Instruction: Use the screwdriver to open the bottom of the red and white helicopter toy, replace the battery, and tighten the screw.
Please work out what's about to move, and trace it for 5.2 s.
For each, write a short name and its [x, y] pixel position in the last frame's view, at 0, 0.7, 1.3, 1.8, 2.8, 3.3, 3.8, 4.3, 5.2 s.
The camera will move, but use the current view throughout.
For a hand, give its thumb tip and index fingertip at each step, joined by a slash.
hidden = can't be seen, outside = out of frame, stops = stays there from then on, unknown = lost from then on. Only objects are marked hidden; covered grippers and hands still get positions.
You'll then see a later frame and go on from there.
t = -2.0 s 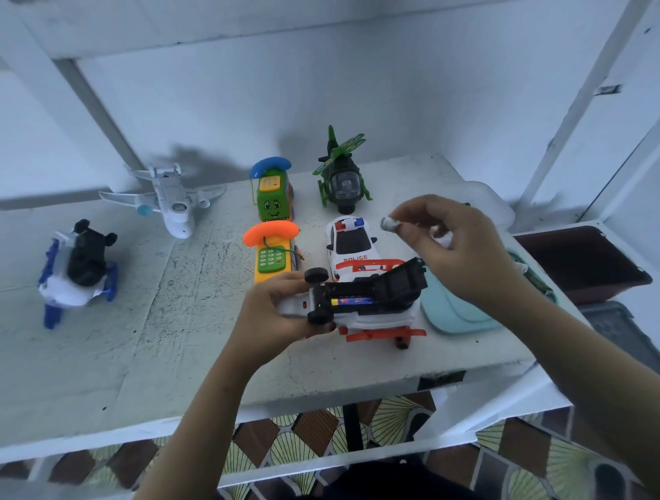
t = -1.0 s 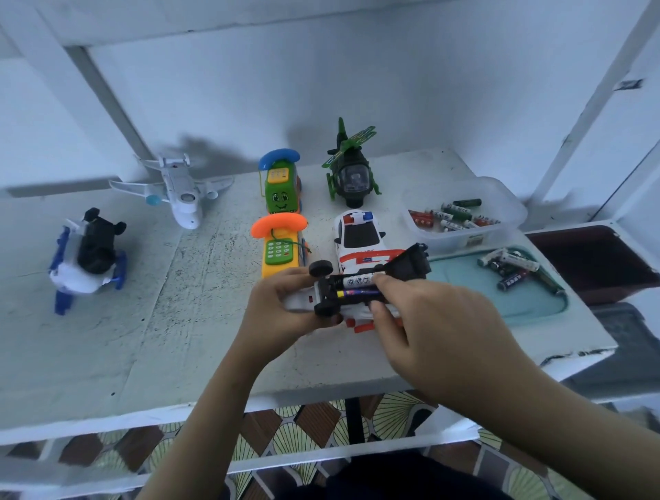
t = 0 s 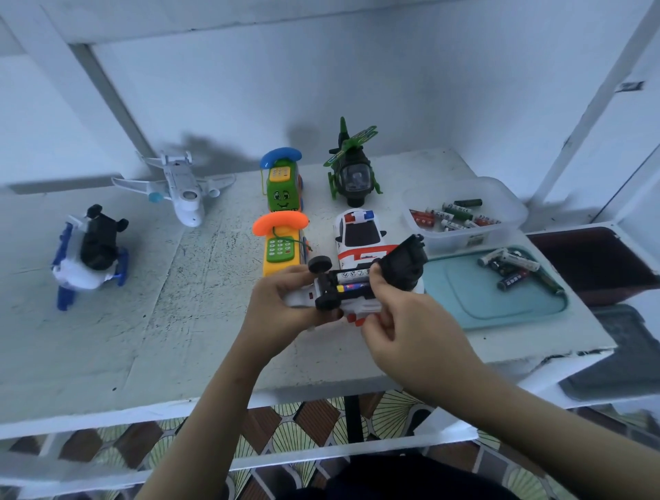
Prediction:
red and white toy helicopter: [357, 289] [355, 291] [353, 293] [357, 300] [356, 299] [359, 297] [359, 299] [359, 298] [364, 303]
red-handled screwdriver: [410, 330] [410, 330] [410, 330] [410, 330] [398, 207] [360, 218] [358, 223] [355, 227] [353, 230]
left hand: [342, 310]/[340, 275] [341, 316]/[335, 279] [341, 316]/[338, 279] [333, 321]/[331, 278] [331, 323]/[328, 277] [331, 323]/[327, 279] [331, 323]/[328, 279] [331, 322]/[327, 278] [336, 325]/[332, 281]
right hand: [364, 308]/[359, 252] [385, 302]/[401, 328] [358, 299]/[350, 280] [419, 238]/[412, 245] [400, 203]/[419, 183] [373, 212]/[370, 181] [363, 224]/[364, 197] [364, 227]/[357, 196] [353, 225]/[348, 177]

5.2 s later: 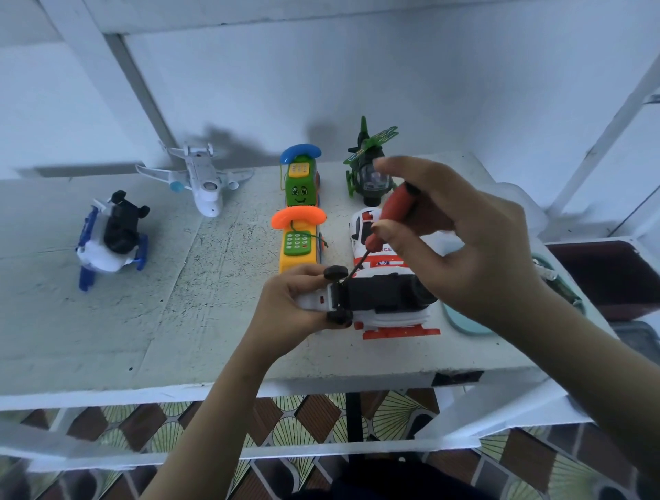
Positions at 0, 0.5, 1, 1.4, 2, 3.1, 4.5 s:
red-handled screwdriver: [386, 223] [373, 222] [369, 223] [396, 227] [390, 225] [384, 228] [379, 224]
right hand: [379, 221]/[376, 173] [377, 209]/[366, 160] [374, 207]/[363, 144] [382, 225]/[371, 196] [380, 208]/[371, 142] [367, 199]/[355, 164] [362, 194]/[363, 141]

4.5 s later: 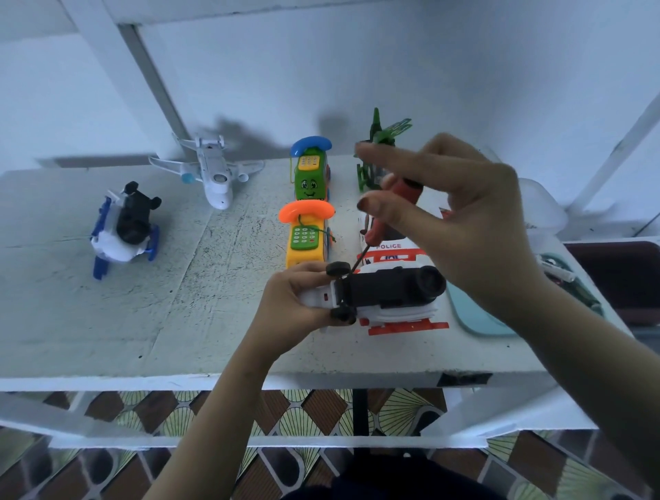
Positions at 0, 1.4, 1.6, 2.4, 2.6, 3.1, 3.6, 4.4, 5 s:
right hand: [368, 189]/[370, 133] [358, 199]/[352, 151] [380, 181]/[398, 90] [364, 184]/[374, 123] [385, 188]/[384, 104] [395, 177]/[382, 111] [356, 194]/[358, 162] [340, 206]/[365, 195] [348, 202]/[402, 222]

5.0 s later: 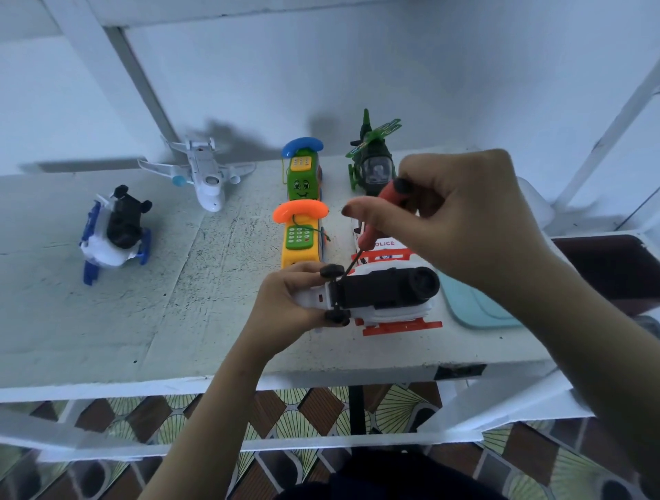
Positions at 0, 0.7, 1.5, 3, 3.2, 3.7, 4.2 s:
red and white toy helicopter: [377, 296] [336, 293] [288, 317] [276, 103] [261, 105] [240, 153] [218, 178]
red-handled screwdriver: [374, 224] [452, 238] [424, 272] stops
white toy airplane: [204, 174] [204, 174] [204, 174] [204, 174] [202, 170] [169, 143] [57, 132]
left hand: [348, 319]/[347, 275] [313, 321]/[310, 271] [261, 343]/[256, 312] [184, 154]/[184, 169] [229, 191]/[172, 182] [174, 164]/[171, 163] [58, 167]/[48, 152]
right hand: [345, 198]/[397, 217] [451, 247]/[463, 244] [360, 347]/[358, 275] [316, 106]/[284, 118] [289, 119]/[253, 132] [252, 154]/[228, 166] [232, 175]/[204, 184]

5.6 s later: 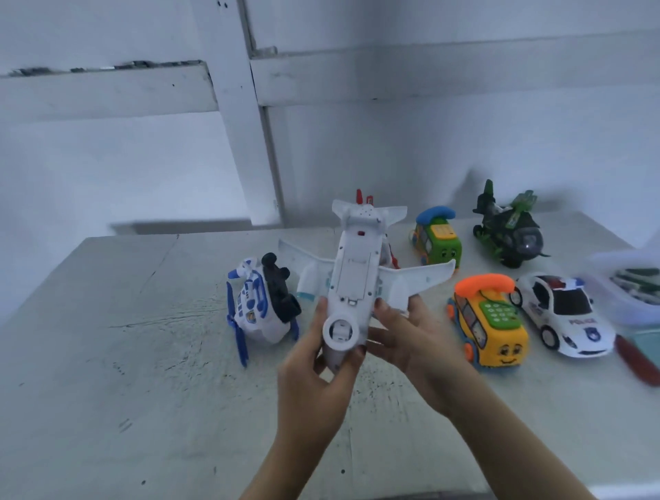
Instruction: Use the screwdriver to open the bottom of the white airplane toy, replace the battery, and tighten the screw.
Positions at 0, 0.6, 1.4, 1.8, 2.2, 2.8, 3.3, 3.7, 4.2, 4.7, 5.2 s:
red-handled screwdriver: [634, 356] [634, 356] [634, 356] [623, 346] outside [551, 336] [463, 356] [431, 359] [425, 365] stops
white toy airplane: [354, 278] [396, 347] [403, 359] [404, 357] [409, 359] [410, 360] [390, 353] [382, 360] stops
left hand: [363, 348]/[323, 294] [408, 428]/[373, 371] [431, 432]/[375, 348] [440, 432]/[373, 345] [445, 434]/[374, 346] [478, 443]/[383, 352] [411, 416]/[367, 349] [378, 427]/[360, 349] stops
right hand: [364, 301]/[368, 280] [409, 371]/[406, 349] [525, 340]/[521, 354] [628, 359]/[657, 370] outside [583, 323]/[622, 305] [474, 347]/[487, 327] [440, 349]/[454, 330] [437, 354]/[449, 338] [437, 358]/[444, 342] [432, 365]/[442, 343]

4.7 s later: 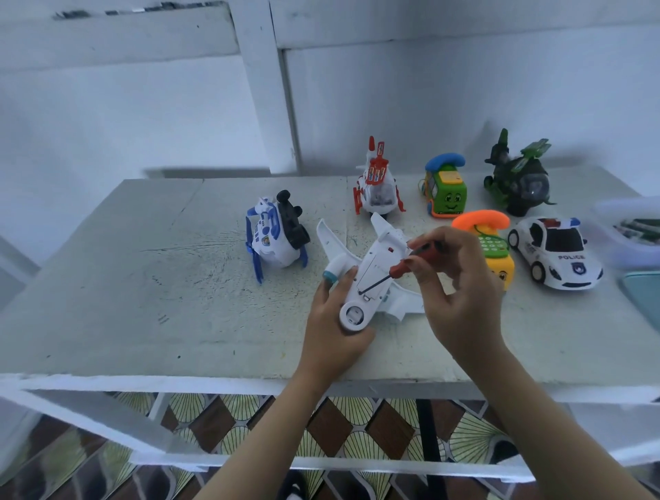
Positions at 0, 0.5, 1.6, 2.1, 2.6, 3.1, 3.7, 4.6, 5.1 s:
red-handled screwdriver: [404, 265] [404, 267] [396, 250] [393, 246] [384, 247] [381, 244] [382, 247] [396, 252] [395, 253]
left hand: [367, 324]/[355, 266] [366, 325]/[356, 266] [369, 314]/[352, 261] [373, 314]/[345, 256] [379, 308]/[351, 258] [375, 308]/[350, 257] [375, 309]/[350, 256] [377, 310]/[349, 253] [377, 309]/[340, 252]
right hand: [414, 255]/[422, 242] [409, 259]/[418, 240] [386, 228]/[391, 211] [392, 227]/[389, 194] [386, 218]/[375, 199] [373, 226]/[373, 203] [380, 222]/[375, 194] [388, 228]/[391, 212] [377, 241]/[391, 212]

